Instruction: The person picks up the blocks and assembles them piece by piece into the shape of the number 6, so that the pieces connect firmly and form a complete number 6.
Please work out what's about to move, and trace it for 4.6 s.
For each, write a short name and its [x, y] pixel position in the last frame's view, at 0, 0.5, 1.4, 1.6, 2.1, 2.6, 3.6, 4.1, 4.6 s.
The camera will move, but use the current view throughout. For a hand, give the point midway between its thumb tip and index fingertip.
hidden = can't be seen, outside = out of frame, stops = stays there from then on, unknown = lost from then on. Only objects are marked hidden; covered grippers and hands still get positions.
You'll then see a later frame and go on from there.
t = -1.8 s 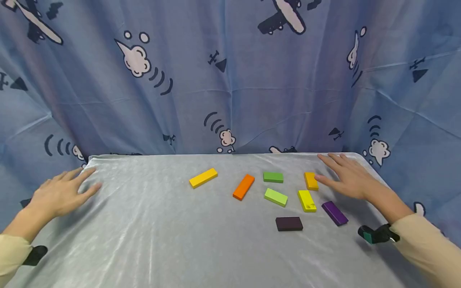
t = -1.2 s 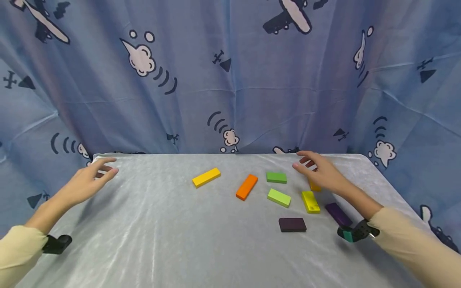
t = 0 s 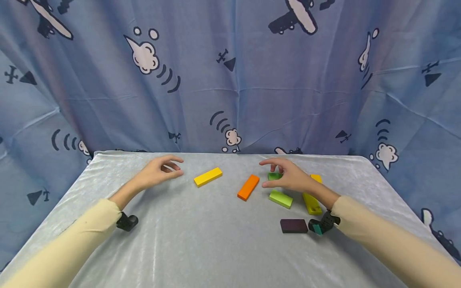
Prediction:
orange block: [249, 187] [249, 187] [249, 187] [249, 187] [249, 187] [248, 187] [245, 186] [245, 181] [243, 175]
left hand: [191, 167] [209, 172] [215, 176] stops
right hand: [269, 174] [266, 177] [260, 180] [260, 180] [259, 180] [260, 181] [259, 182] [259, 179] [258, 173]

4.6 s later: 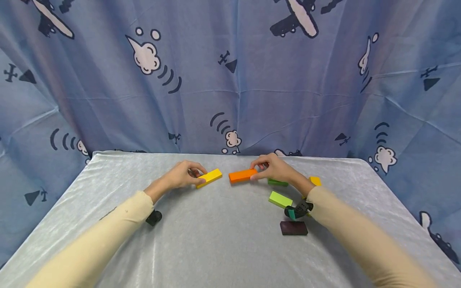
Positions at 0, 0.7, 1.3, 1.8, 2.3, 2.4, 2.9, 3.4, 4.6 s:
orange block: [243, 176] [243, 170] [238, 167] [235, 168] stops
right hand: [258, 175] [258, 169] [253, 167] [250, 167] [249, 170] [248, 170] [250, 168] [258, 164] [286, 176]

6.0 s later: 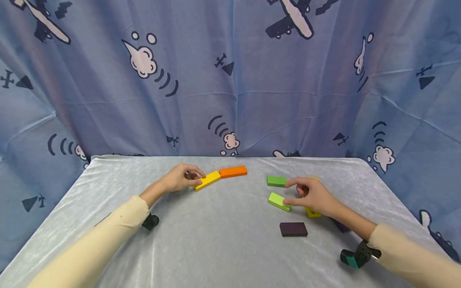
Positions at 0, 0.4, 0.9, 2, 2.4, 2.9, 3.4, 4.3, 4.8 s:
light green block: [279, 202] [279, 202] [280, 201] [275, 195] [267, 195] [253, 196] [242, 194] [217, 193] [211, 195]
right hand: [292, 195] [291, 199] [288, 203] [283, 196] [276, 195] [262, 196] [250, 194] [226, 193] [220, 195]

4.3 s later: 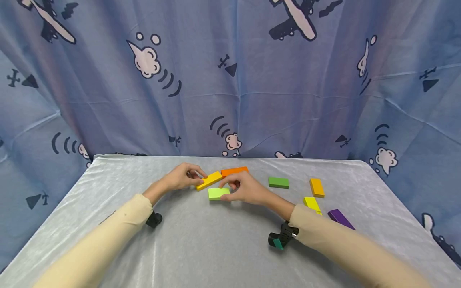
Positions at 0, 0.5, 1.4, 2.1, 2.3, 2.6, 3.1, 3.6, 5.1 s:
light green block: [219, 194] [212, 195] [208, 195] stops
right hand: [228, 194] [221, 195] [216, 194] [216, 194] [216, 193] [216, 193] [216, 193] [217, 193] [277, 181]

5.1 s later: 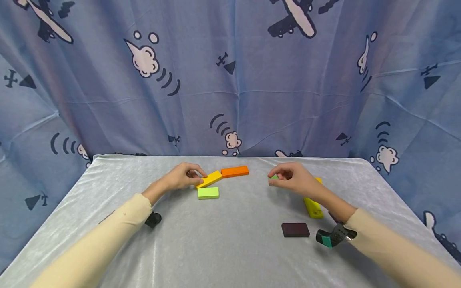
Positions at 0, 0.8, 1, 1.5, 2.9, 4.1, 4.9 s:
dark plum block: [295, 230] [295, 230] [295, 230] [295, 230] [295, 230] [284, 218] [264, 203]
right hand: [277, 180] [301, 190] [308, 194] [316, 213] [309, 228] [297, 218] [278, 204]

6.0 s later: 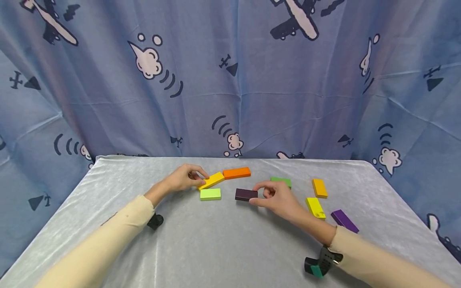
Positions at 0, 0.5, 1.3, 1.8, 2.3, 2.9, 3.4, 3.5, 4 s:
dark plum block: [246, 195] [240, 193] [234, 193] stops
right hand: [258, 196] [252, 195] [245, 194] [244, 196] [244, 197] [244, 197] [265, 188] [271, 188] [293, 183]

